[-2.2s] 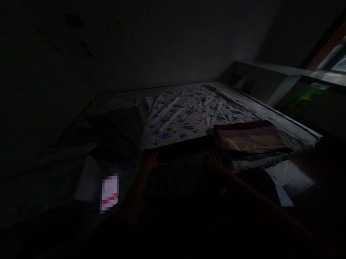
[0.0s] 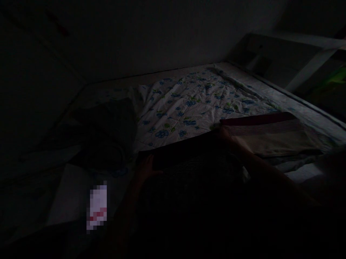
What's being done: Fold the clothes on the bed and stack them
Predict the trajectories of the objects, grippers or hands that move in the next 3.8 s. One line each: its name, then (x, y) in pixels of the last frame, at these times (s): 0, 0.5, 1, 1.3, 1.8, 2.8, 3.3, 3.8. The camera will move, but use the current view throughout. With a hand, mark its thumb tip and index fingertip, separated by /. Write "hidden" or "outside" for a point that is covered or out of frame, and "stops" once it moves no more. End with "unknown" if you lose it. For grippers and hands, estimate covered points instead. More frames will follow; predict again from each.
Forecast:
right hand: (212, 134)/(212, 130) (215, 134)/(213, 129) (166, 159)/(163, 151) (189, 150)/(187, 141) (214, 134)/(211, 129) (185, 140)/(185, 139) (182, 143)/(183, 141) (203, 136)/(203, 135)

